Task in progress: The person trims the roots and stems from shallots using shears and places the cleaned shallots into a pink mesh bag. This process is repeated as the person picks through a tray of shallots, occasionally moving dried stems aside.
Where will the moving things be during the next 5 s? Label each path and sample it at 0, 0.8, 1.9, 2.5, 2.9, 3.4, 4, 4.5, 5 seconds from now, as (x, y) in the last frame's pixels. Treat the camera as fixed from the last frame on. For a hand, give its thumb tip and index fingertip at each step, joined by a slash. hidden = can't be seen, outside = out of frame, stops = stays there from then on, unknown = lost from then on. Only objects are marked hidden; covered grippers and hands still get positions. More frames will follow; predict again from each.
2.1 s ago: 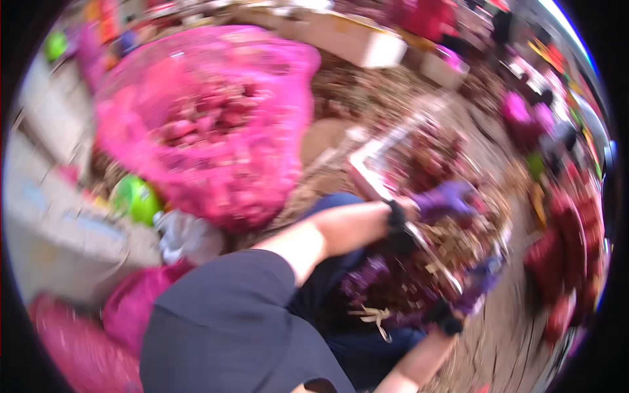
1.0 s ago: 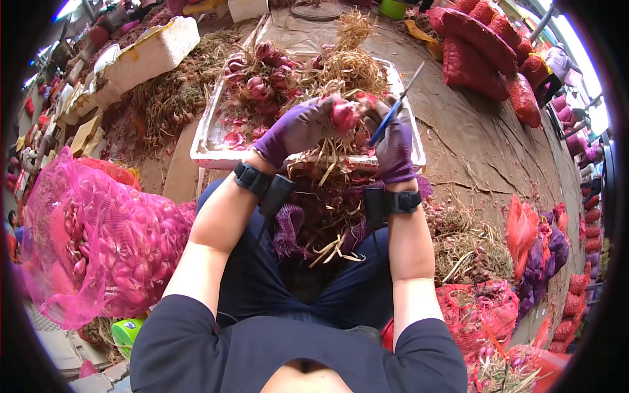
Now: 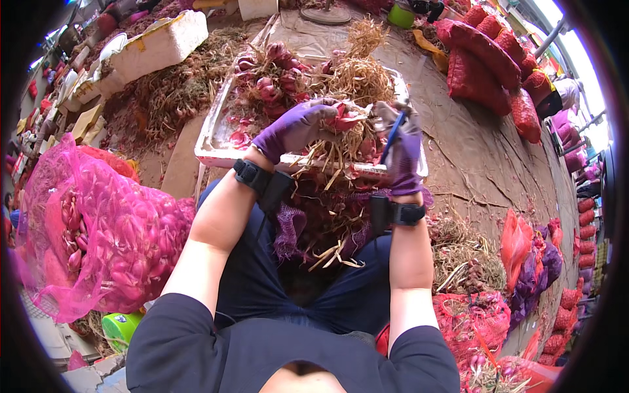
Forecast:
blue-handled shears: (398, 123) (344, 133) (353, 128) (353, 131) (361, 127) (384, 118) (374, 115) (385, 114) (370, 122)
cluster of red shallots: (343, 118) (297, 86) (314, 98) (322, 91) (332, 101) (353, 112) (347, 116) (354, 112) (350, 110)
left hand: (341, 110)/(353, 107) (295, 85)/(293, 68) (320, 105)/(320, 83) (320, 100)/(314, 64) (331, 109)/(335, 84) (354, 118)/(359, 110) (335, 115)/(344, 105) (341, 110)/(351, 106) (347, 111)/(349, 99)
right hand: (387, 112)/(397, 102) (331, 124)/(339, 133) (340, 120)/(346, 121) (338, 134)/(340, 138) (347, 123)/(349, 131) (363, 117)/(376, 106) (352, 121)/(367, 105) (363, 117)/(379, 102) (358, 114)/(370, 107)

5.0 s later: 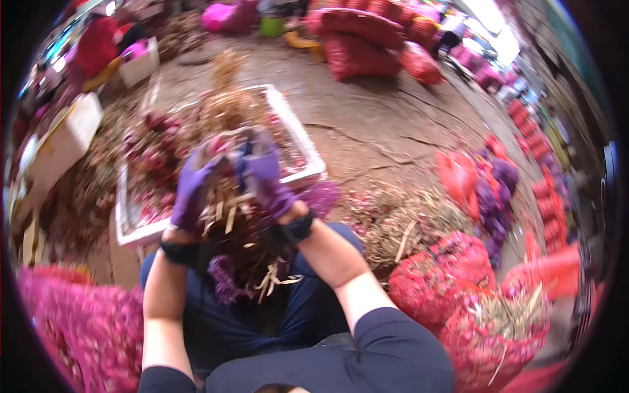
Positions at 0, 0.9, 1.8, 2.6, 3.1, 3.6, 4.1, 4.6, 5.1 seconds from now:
blue-handled shears: (243, 152) (232, 142) (260, 137) (226, 150) (269, 131) (258, 139) (247, 153) (242, 148) (257, 138)
cluster of red shallots: (222, 149) (213, 154) (209, 143) (218, 158) (220, 148) (228, 148) (215, 144) (213, 145) (228, 155)
left hand: (220, 152)/(221, 138) (195, 153)/(209, 139) (203, 144)/(213, 133) (225, 157)/(224, 130) (207, 149)/(222, 131) (207, 151)/(212, 139) (220, 160)/(216, 130) (222, 163)/(211, 131) (215, 147)/(228, 138)
right hand: (229, 150)/(237, 138) (220, 159)/(227, 135) (241, 147)/(249, 129) (240, 153)/(230, 138) (250, 138)/(261, 127) (241, 149)/(246, 134) (234, 157)/(226, 145) (224, 162)/(233, 135) (238, 152)/(246, 131)

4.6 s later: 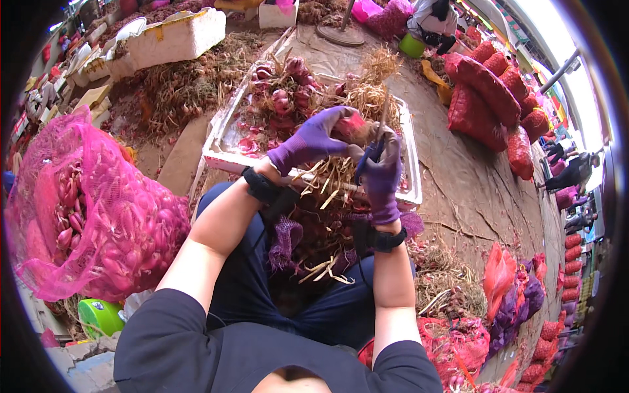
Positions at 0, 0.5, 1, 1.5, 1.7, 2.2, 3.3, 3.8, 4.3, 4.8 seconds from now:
blue-handled shears: (376, 145) (395, 145) (366, 142) (396, 141) (367, 149) (352, 152) (361, 151) (358, 151) (353, 154) (380, 146)
cluster of red shallots: (353, 127) (361, 143) (339, 142) (330, 127) (320, 111) (327, 113) (333, 125) (329, 105) (327, 106) (331, 117)
left hand: (354, 146)/(356, 114) (356, 130)/(368, 129) (336, 120)/(348, 124) (326, 109)/(340, 105) (311, 93)/(324, 87) (326, 102)/(336, 92) (331, 112)/(342, 107) (327, 102)/(316, 79) (327, 100)/(319, 80) (326, 104)/(336, 103)
right hand: (353, 147)/(375, 130) (374, 147)/(387, 134) (346, 148)/(363, 126) (369, 142)/(386, 126) (343, 166)/(371, 144) (331, 163)/(358, 150) (350, 156)/(365, 154) (335, 161)/(363, 156) (335, 160)/(357, 161) (368, 142)/(366, 147)

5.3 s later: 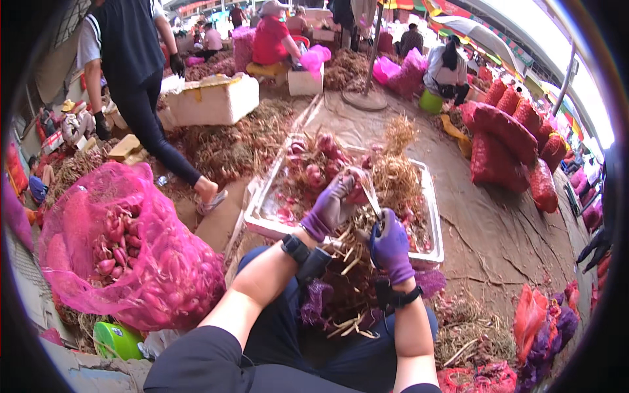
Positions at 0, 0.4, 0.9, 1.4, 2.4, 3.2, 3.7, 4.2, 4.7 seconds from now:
blue-handled shears: (378, 215) (379, 218) (404, 206) (401, 209) (397, 211) (382, 211) (398, 209) (397, 206) (398, 213)
cluster of red shallots: (355, 189) (356, 189) (357, 187) (377, 210) (373, 210) (371, 210) (377, 211) (377, 213) (383, 217)
left hand: (349, 179)/(358, 170) (354, 179)/(361, 176) (353, 178)/(360, 177) (373, 197)/(387, 198) (372, 197)/(377, 201) (375, 205)/(379, 195) (376, 218)/(383, 212) (373, 217)/(379, 214) (391, 227)/(395, 212)
right hand: (359, 231)/(382, 215) (367, 225)/(381, 222) (380, 210)/(400, 202) (385, 208)/(397, 200) (378, 211)/(393, 203) (372, 212)/(384, 200) (385, 209)/(396, 199) (384, 212)/(398, 196) (403, 207)/(413, 206)

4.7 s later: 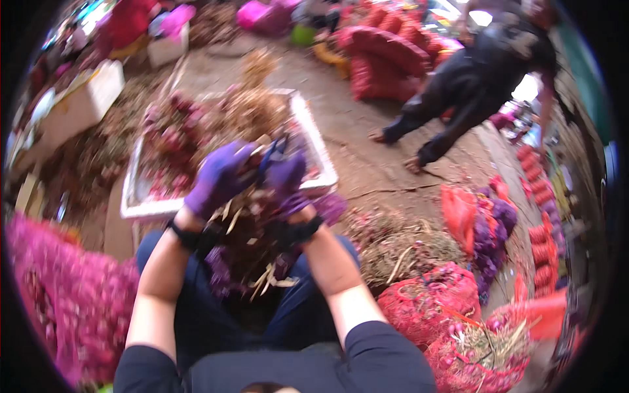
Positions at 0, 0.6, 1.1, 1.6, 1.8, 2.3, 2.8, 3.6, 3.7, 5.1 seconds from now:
blue-handled shears: (271, 150) (284, 133) (270, 148) (259, 152) (254, 151) (280, 144) (267, 154) (316, 133) (310, 134) (258, 143)
cluster of red shallots: (254, 160) (248, 146) (246, 153) (237, 157) (239, 162) (247, 161) (240, 164) (242, 144) (237, 143) (241, 147)
left hand: (264, 169)/(263, 151) (245, 153)/(252, 151) (247, 151)/(253, 157) (236, 154)/(237, 164) (245, 157)/(244, 167) (246, 157)/(251, 163) (236, 156)/(241, 149) (236, 149)/(241, 124) (233, 148)/(238, 126) (254, 158)/(248, 127)
right hand: (276, 142)/(286, 138) (262, 146)/(273, 129) (258, 155)/(268, 142) (254, 159)/(261, 141) (256, 160)/(260, 144) (266, 148)/(278, 135) (252, 171)/(256, 151) (290, 139)/(300, 132) (290, 137)/(301, 130) (259, 151)/(261, 130)

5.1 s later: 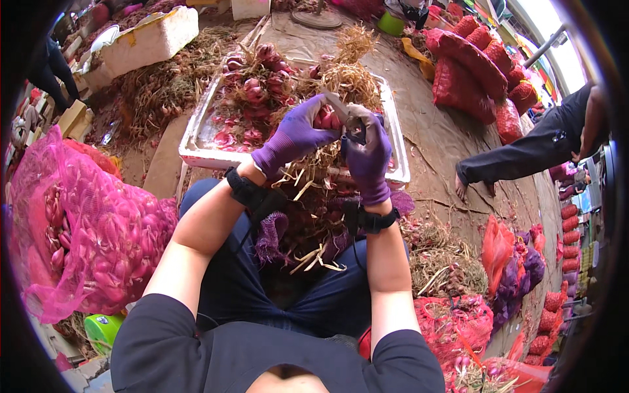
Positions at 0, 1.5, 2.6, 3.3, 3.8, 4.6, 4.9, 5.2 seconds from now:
blue-handled shears: (349, 120) (342, 138) (346, 132) (369, 128) (355, 125) (361, 127) (353, 126) (392, 128)
cluster of red shallots: (329, 120) (323, 122) (318, 123) (327, 122) (330, 129) (333, 133) (329, 144) (324, 131)
left hand: (340, 135)/(339, 101) (326, 111)/(313, 96) (321, 120)/(314, 101) (326, 123)/(334, 109) (330, 140)/(334, 109) (330, 136)/(329, 99) (332, 130)/(343, 121) (315, 115)/(334, 109)
right hand: (347, 129)/(356, 108) (331, 136)/(348, 117) (333, 135)/(348, 121) (352, 126)/(362, 115) (336, 132)/(351, 113) (350, 131)/(363, 112) (344, 135)/(354, 115) (372, 125)/(382, 113)

